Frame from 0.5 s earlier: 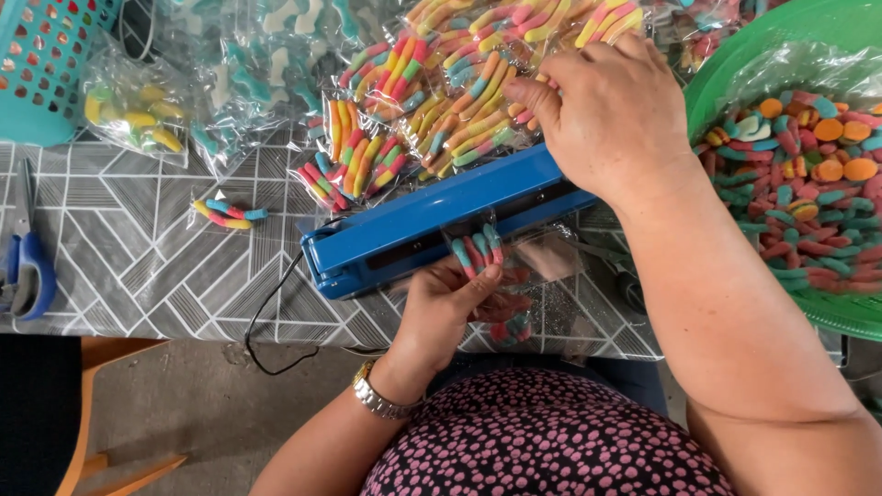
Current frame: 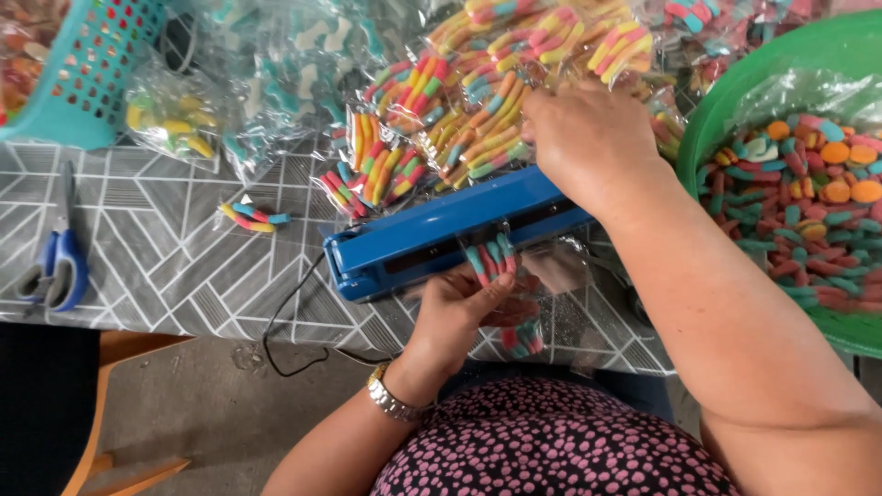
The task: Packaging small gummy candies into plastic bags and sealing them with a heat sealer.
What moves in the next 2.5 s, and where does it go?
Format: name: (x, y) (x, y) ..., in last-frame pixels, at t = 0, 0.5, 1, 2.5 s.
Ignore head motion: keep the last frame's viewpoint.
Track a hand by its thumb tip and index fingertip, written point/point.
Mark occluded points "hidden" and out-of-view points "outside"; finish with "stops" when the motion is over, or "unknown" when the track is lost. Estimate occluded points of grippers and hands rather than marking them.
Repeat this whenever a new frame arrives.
blue heat sealer: (471, 230) (477, 227) (491, 215) (466, 226)
left hand: (511, 278)/(527, 281) (529, 312)/(527, 284) (514, 327)/(514, 264) (518, 337)/(505, 281)
right hand: (536, 126)/(540, 128) (539, 131)/(535, 140) (545, 132)/(537, 148) (543, 122)/(541, 89)

